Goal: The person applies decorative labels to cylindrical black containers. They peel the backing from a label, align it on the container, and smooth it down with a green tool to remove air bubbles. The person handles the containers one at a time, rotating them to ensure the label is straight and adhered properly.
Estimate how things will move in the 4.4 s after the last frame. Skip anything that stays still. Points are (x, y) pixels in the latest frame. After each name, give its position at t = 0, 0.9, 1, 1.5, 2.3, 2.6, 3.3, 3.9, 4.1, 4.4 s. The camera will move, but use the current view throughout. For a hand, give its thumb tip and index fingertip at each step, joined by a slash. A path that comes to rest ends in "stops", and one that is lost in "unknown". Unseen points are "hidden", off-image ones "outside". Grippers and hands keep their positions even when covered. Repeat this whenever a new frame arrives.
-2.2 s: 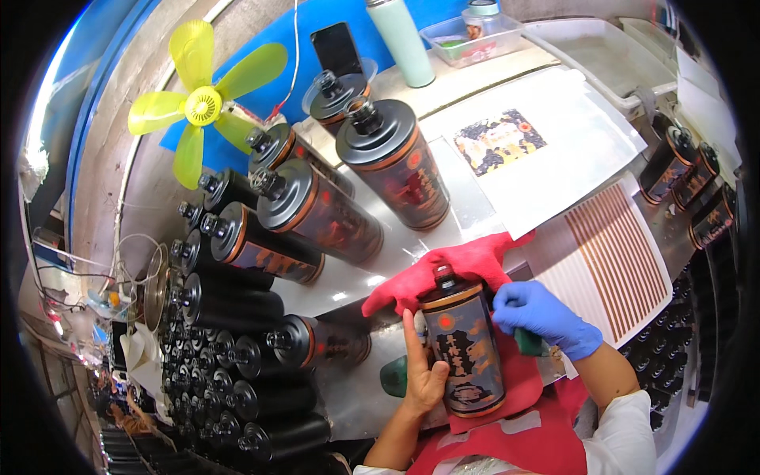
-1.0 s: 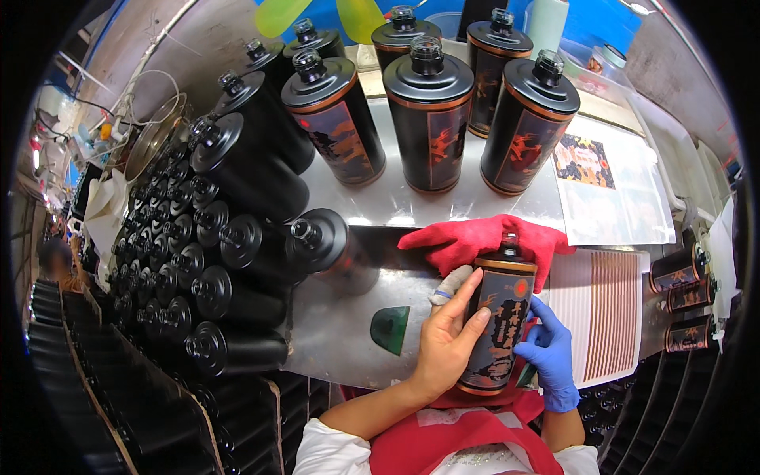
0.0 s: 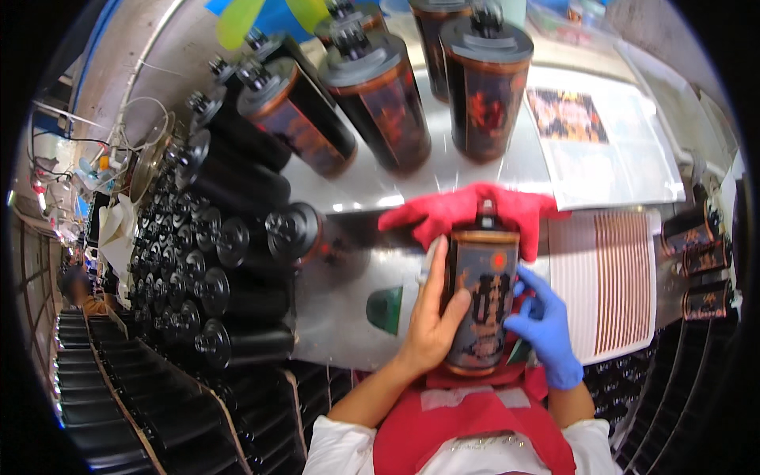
decorative label: (484, 304) (481, 298) (481, 298) (483, 293) (492, 295) (487, 296) (570, 278) (591, 251) (574, 259) (569, 258)
green scraper: (520, 350) (519, 369) (519, 368) (524, 364) (528, 365) (525, 366) (586, 366) (589, 342) (589, 335) (609, 262)
left hand: (466, 293)/(444, 241) (470, 310)/(463, 247) (469, 303)/(463, 243) (438, 333)/(440, 294) (458, 357)/(451, 305) (461, 361)/(455, 349) (499, 329)/(458, 254) (492, 322)/(447, 248) stops
right hand: (501, 325)/(516, 268) (491, 342)/(493, 308) (491, 344)/(493, 306) (501, 340)/(503, 299) (506, 343)/(506, 300) (504, 344)/(510, 298) (595, 311)/(594, 310) (583, 284)/(584, 275) (571, 305)/(579, 287) (586, 248)/(599, 209)

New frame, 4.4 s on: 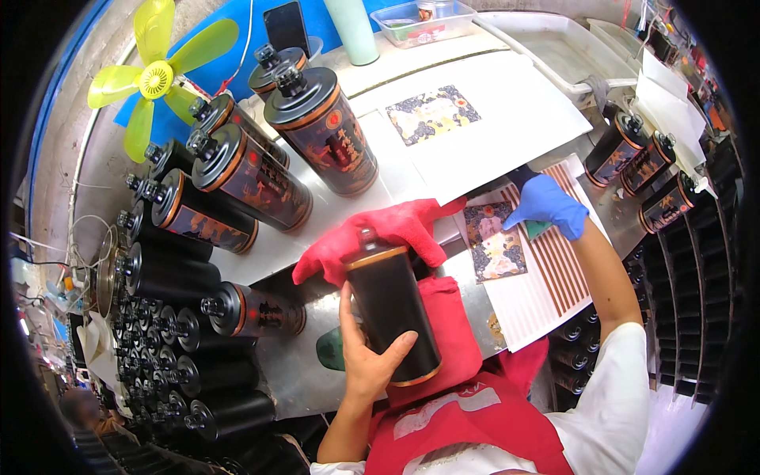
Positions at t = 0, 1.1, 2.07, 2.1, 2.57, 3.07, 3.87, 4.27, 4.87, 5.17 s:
decorative label: (495, 241) (492, 261) (403, 337) (402, 335) (396, 324) (396, 320) (402, 313) stops
green scraper: (537, 227) (533, 291) (462, 329) (462, 328) (453, 313) (451, 310) (483, 380) (482, 382) (481, 381) (484, 373)
left hand: (413, 334)/(350, 284) (418, 328)/(363, 278) (374, 322)/(367, 305) (369, 317)/(365, 303) (353, 289)/(352, 285) (353, 282)/(353, 281) (389, 367)/(384, 365) (388, 363)/(383, 365) (387, 363)/(381, 364) (375, 362)/(373, 353)
right hand: (506, 225)/(507, 183) (513, 255)/(518, 248) (408, 284)/(413, 279) (408, 283)/(413, 279) (404, 273)/(409, 269) (405, 268)/(410, 266) (442, 348)/(448, 349) (443, 349)/(448, 351) (442, 350)/(449, 352) (446, 343)/(448, 338)

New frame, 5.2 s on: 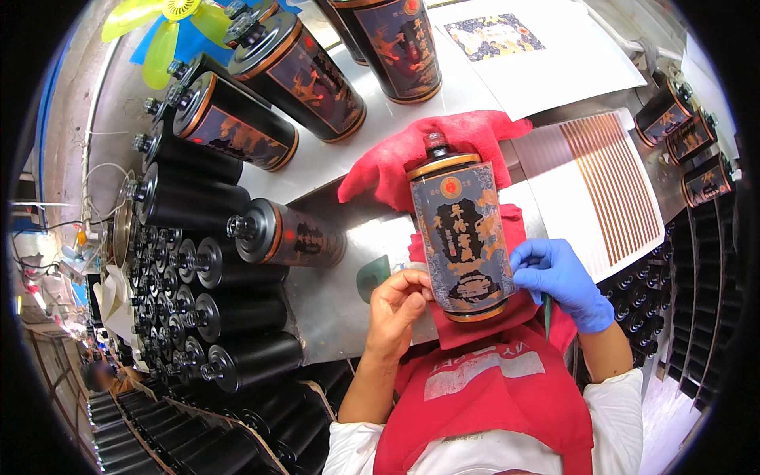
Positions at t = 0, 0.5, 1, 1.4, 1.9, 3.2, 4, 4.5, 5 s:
green scraper: (547, 315) (540, 288) (522, 290) (511, 299) (535, 313) (523, 279) (458, 188) (485, 317) (489, 307)
left hand: (431, 294)/(429, 285) (435, 266)/(427, 260) (452, 259)/(411, 200) (473, 266)/(415, 202) (438, 252)/(416, 196) (443, 255)/(402, 188) (434, 251)/(407, 195) (391, 285)/(362, 266) (377, 286)/(364, 269)
right hand: (510, 276)/(511, 271) (502, 245)/(507, 247) (487, 255)/(502, 171) (478, 261)/(495, 168) (513, 266)/(529, 194) (480, 249)/(478, 165) (487, 207)/(469, 193) (514, 325)/(494, 325) (520, 316)/(499, 314)

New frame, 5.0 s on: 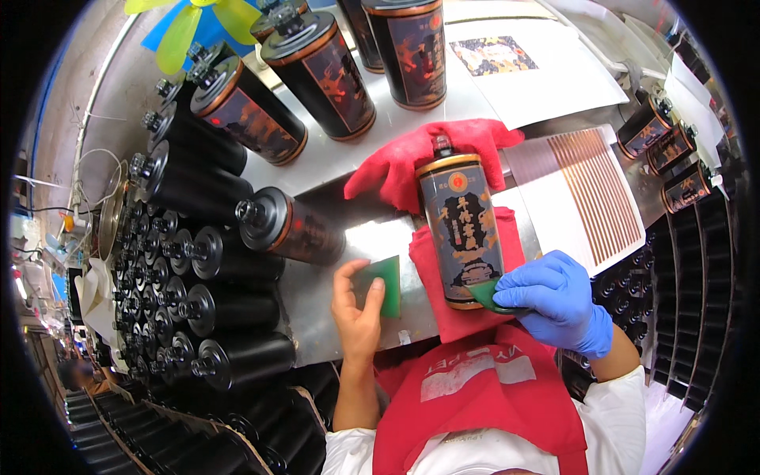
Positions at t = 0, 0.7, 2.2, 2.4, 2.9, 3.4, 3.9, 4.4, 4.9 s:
decorative label: (463, 234) (463, 234) (463, 234) (463, 234) (463, 234) (463, 234) (463, 234) (469, 234) (479, 234)
green scraper: (493, 296) (501, 209) (507, 224) (513, 234) (517, 240) (499, 210) (506, 288) (490, 322) (480, 320)
green scraper: (380, 286) (423, 217) (416, 252) (437, 270) (418, 271) (395, 270) (379, 278) stops
left hand: (378, 283)/(366, 266) (420, 200)/(405, 194) (409, 239)/(395, 233) (436, 261)/(412, 248) (410, 258)/(396, 250) (386, 260)/(374, 255) (445, 310)/(400, 251) (475, 299)/(443, 251) (489, 296)/(441, 245)
right hand: (520, 304)/(504, 299) (500, 196)/(502, 173) (510, 213)/(515, 195) (519, 235)/(527, 199) (519, 234)/(526, 207) (499, 207)/(508, 180) (518, 290)/(520, 278) (517, 332)/(506, 326) (511, 337)/(487, 330)

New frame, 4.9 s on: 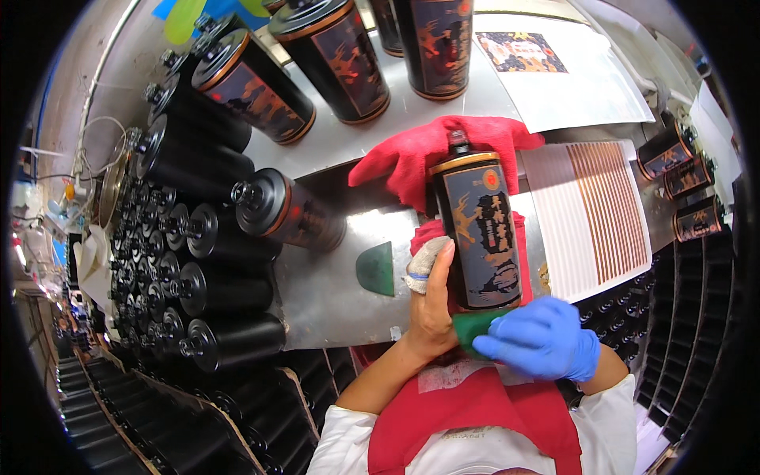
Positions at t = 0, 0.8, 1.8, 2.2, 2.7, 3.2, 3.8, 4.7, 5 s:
black bottle with copper bands: (479, 233) (486, 233) (456, 239) (455, 236) (469, 227) (477, 227) (487, 263) (601, 460) outside
black bottle with copper bands: (293, 213) (293, 213) (293, 213) (293, 213) (293, 213) (301, 212) (302, 217) (591, 388) (624, 415)
decorative label: (486, 237) (494, 237) (456, 245) (455, 241) (471, 232) (480, 233) (486, 275) hidden hidden
green scraper: (475, 329) (483, 153) (517, 208) (531, 244) (519, 248) (525, 249) (525, 249) hidden hidden
left hand: (488, 302)/(444, 245) (482, 311)/(440, 255) (458, 317)/(408, 227) (458, 316)/(405, 227) (443, 326)/(392, 250) (261, 206)/(245, 193) (267, 188)/(258, 195) (646, 442)/(642, 433) (656, 429)/(657, 424)
right hand: (504, 349)/(481, 342) (486, 162)/(483, 139) (519, 194)/(523, 178) (538, 236)/(542, 218) (521, 251)/(521, 214) (456, 123)/(459, 123) (474, 188)/(492, 185) (594, 468)/(591, 468) outside

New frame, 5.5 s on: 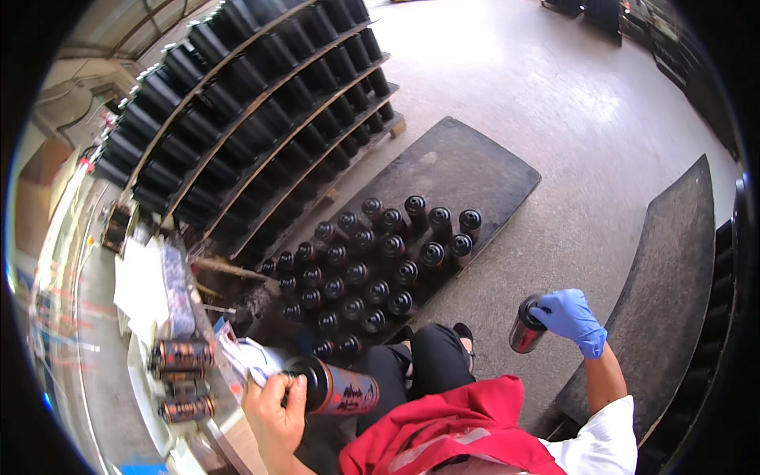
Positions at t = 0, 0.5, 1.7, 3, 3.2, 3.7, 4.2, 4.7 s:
black bottle with copper bands: (528, 324) (509, 268) (509, 91) (443, 104) stops
black bottle with copper bands: (335, 389) (341, 239) (449, 100) (431, 114) stops
left hand: (302, 382)/(291, 389) (335, 236)/(327, 236) (457, 95)/(450, 99) (437, 115)/(436, 117) (440, 114)/(430, 114) (521, 201)/(530, 211) stops
right hand: (535, 312)/(545, 311) (516, 269)/(524, 272) (520, 85)/(525, 87) (446, 103)/(448, 104) (443, 96)/(445, 97) (443, 118)/(438, 123) stops

